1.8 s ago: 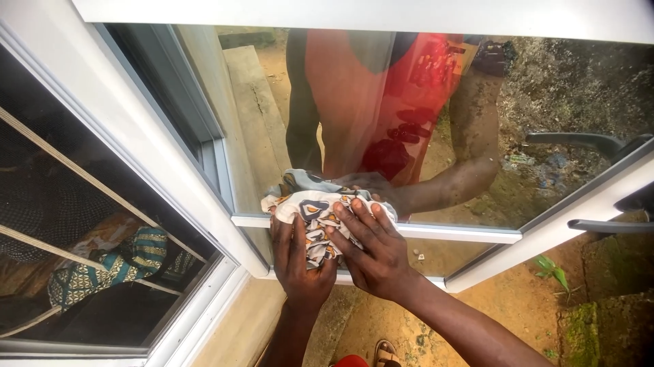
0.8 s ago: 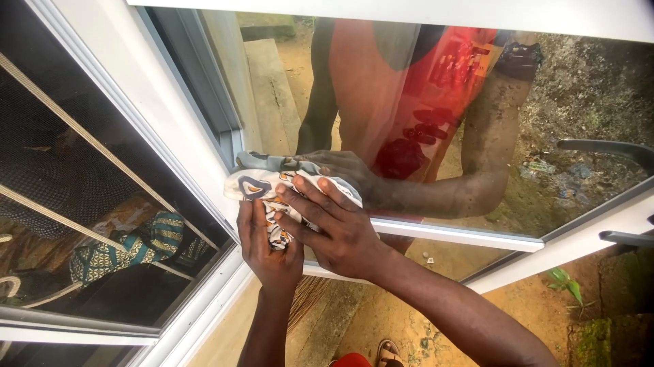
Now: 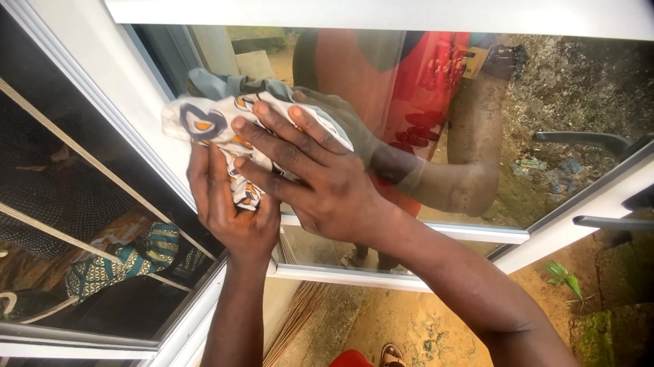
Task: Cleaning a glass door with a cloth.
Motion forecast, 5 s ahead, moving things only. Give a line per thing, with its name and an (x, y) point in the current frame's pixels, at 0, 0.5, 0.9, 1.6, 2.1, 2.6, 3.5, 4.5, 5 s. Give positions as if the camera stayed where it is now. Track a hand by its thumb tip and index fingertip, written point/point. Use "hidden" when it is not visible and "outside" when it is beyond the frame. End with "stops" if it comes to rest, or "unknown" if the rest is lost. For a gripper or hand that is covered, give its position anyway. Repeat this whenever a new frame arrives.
white cloth with orange and navy pattern: (250, 138) (269, 107) (324, 91) (421, 95) (499, 102) (504, 103) (591, 41) outside outside
white-framed glass door with black handle: (388, 133) (389, 131) (396, 136) (429, 156) (429, 161) (408, 159) (429, 158) (449, 184) (425, 169)
left hand: (264, 166)/(213, 140) (299, 145)/(233, 108) (332, 140)/(290, 89) (412, 138)/(400, 91) (486, 133)/(486, 95) (486, 139)/(494, 103) (546, 61)/outside outside (533, 23)/outside
right hand: (273, 176)/(239, 168) (297, 144)/(260, 140) (343, 149)/(322, 121) (448, 157)/(425, 118) (514, 162)/(501, 117) (544, 129)/(515, 111) outside (636, 53)/outside (578, 41)/outside

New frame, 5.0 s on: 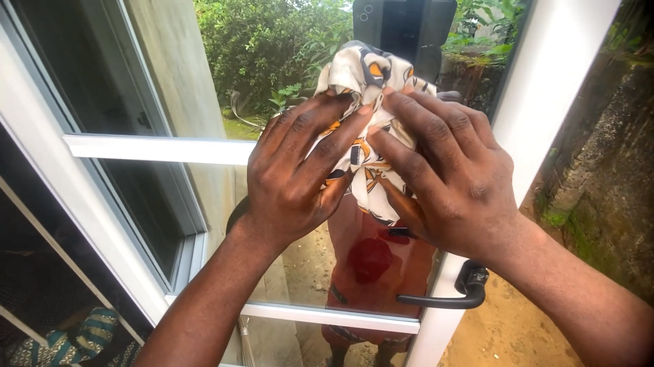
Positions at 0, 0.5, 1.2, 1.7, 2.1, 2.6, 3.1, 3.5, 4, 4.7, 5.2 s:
white cloth with orange and navy pattern: (368, 124) (350, 149) (323, 157) (281, 163) (242, 169) (196, 179) (192, 237) (202, 273) (218, 315) (247, 333) (278, 329)
white-framed glass door with black handle: (291, 245) (301, 250) (326, 248) (324, 256) (337, 260) (341, 264) (341, 269) (340, 274) (349, 279) (346, 272) (345, 270)
left hand: (360, 160)/(367, 113) (345, 180)/(348, 137) (325, 189)/(322, 146) (293, 198)/(277, 159) (250, 195)/(237, 170) (201, 207)/(188, 176) (197, 265)/(181, 238) (212, 296)/(189, 274) (227, 335)/(209, 317) (257, 353)/(238, 332) (289, 354)/(272, 328)
right hand: (378, 169)/(379, 130) (368, 189)/(361, 154) (344, 184)/(331, 158) (296, 192)/(288, 170) (265, 207)/(243, 177) (216, 218)/(189, 190) (214, 274)/(183, 247) (216, 316)/(195, 284) (231, 345)/(212, 323) (260, 362)/(244, 346) (296, 358)/(278, 335)

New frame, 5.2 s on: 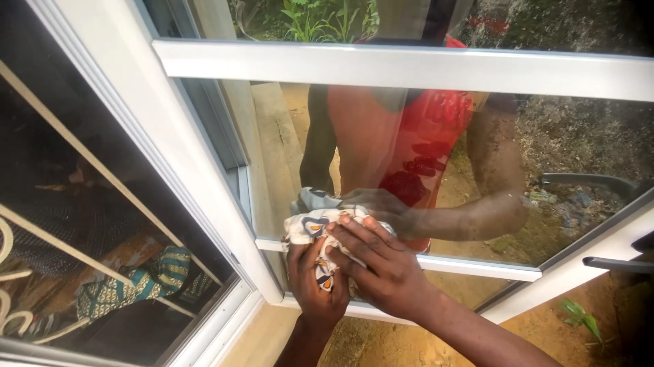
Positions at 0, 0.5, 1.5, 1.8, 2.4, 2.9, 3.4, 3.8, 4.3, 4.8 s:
white cloth with orange and navy pattern: (327, 240) (353, 228) (431, 154) (448, 159) (461, 199) (418, 233) (394, 245) (379, 255) (384, 254) (390, 250)
white-framed glass door with black handle: (404, 181) (405, 186) (415, 178) (421, 180) (421, 187) (414, 185) (407, 185) (404, 186) (407, 182) (408, 180)
left hand: (336, 261)/(319, 237) (358, 253)/(348, 224) (437, 198)/(430, 156) (460, 206)/(455, 163) (459, 235)/(469, 200) (421, 264)/(419, 235) (396, 271)/(391, 249) (384, 281)/(378, 259) (384, 279)/(382, 259) (392, 275)/(388, 250)
right hand: (349, 268)/(330, 247) (374, 254)/(356, 237) (430, 193)/(440, 166) (450, 201)/(463, 170) (463, 232)/(477, 207) (423, 261)/(432, 241) (400, 275)/(402, 254) (389, 284)/(390, 263) (393, 283)/(393, 263) (402, 280)/(400, 257)

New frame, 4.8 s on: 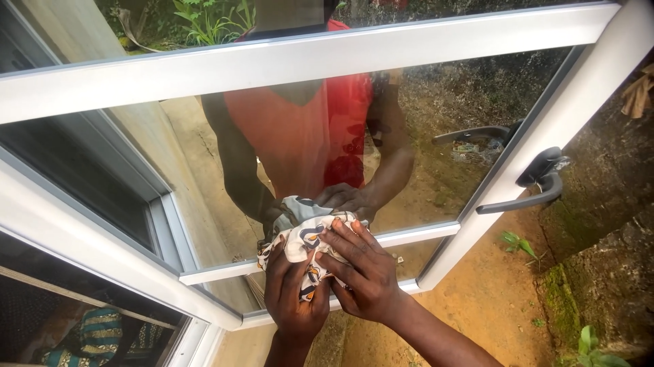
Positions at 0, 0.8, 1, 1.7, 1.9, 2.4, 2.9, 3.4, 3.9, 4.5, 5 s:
white cloth with orange and navy pattern: (312, 248) (321, 224) (330, 219) (358, 219) (370, 223) (378, 234) (383, 237) (385, 230) (378, 210) (319, 235) (277, 260)
white-framed glass door with black handle: (312, 173) (298, 183) (291, 186) (299, 185) (302, 184) (291, 191) (289, 193) (297, 191) (302, 177) (306, 175) (313, 173)
left hand: (322, 271)/(309, 249) (329, 252)/(316, 227) (341, 244)/(325, 222) (364, 243)/(355, 218) (372, 247)/(363, 221) (381, 256)/(370, 234) (387, 260)/(380, 234) (394, 249)/(384, 225) (379, 232)/(372, 206) (311, 266)/(305, 240) (273, 292)/(258, 265)
right hand: (331, 273)/(319, 253) (338, 251)/(328, 233) (348, 245)/(338, 226) (375, 256)/(373, 225) (384, 258)/(382, 229) (401, 265)/(389, 241) (400, 271)/(394, 243) (392, 314)/(393, 279) (381, 288)/(384, 249) (335, 309)/(326, 275) (302, 332)/(284, 295)

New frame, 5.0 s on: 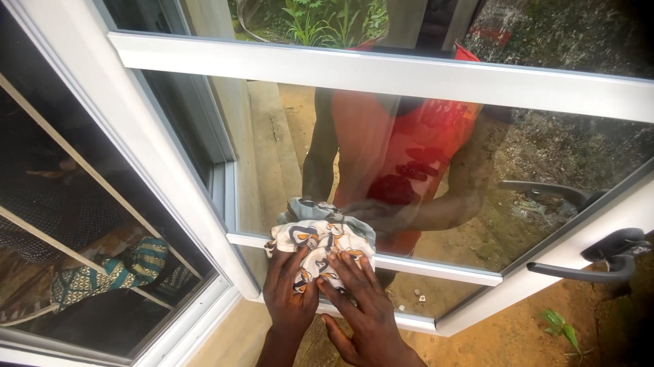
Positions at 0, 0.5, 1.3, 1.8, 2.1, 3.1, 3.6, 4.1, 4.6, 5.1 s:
white cloth with orange and navy pattern: (322, 250) (282, 251) (262, 270) (270, 279) (280, 284) (340, 285) (386, 265) (410, 266) (426, 271) (428, 261)
white-framed glass door with black handle: (378, 183) (381, 183) (379, 182) (385, 179) (386, 178) (377, 182) (368, 178) (359, 192) (348, 192) (350, 186)
left hand: (308, 277)/(304, 248) (273, 273)/(261, 247) (259, 286)/(242, 266) (267, 296)/(250, 278) (272, 304)/(259, 284) (328, 304)/(318, 282) (375, 287)/(366, 266) (400, 293)/(393, 266) (417, 296)/(417, 270) (414, 319)/(410, 302)
right hand: (325, 321)/(321, 282) (289, 322)/(277, 281) (266, 333)/(256, 297) (277, 340)/(266, 304) (287, 346)/(277, 309) (324, 343)/(324, 303) (362, 317)/(369, 287) (381, 335)/(386, 307) (399, 323)/(410, 297) (411, 307)/(428, 284)

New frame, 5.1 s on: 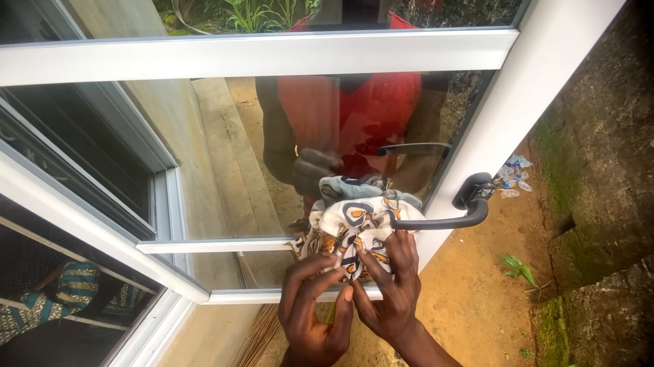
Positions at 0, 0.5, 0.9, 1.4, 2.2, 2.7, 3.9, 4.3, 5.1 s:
white cloth with orange and navy pattern: (358, 229) (360, 212) (358, 200) (349, 190) (338, 174) (330, 167) (363, 119) (436, 102) (467, 135)
white-framed glass door with black handle: (268, 168) (274, 168) (280, 167) (280, 159) (276, 157) (272, 159) (285, 160) (297, 157) (304, 158)
left hand: (346, 287)/(338, 271) (353, 286)/(354, 266) (349, 257)/(354, 235) (359, 247)/(339, 214) (346, 215)/(321, 185) (339, 213)/(314, 183) (360, 173)/(343, 133) (434, 163)/(431, 127) (442, 188)/(455, 165)
right hand: (354, 278)/(361, 252) (352, 256)/(362, 231) (352, 258)/(357, 225) (327, 270)/(342, 213) (293, 265)/(292, 208) (286, 265)/(282, 208) (296, 226)/(305, 154) (376, 212)/(402, 129) (406, 224)/(445, 155)

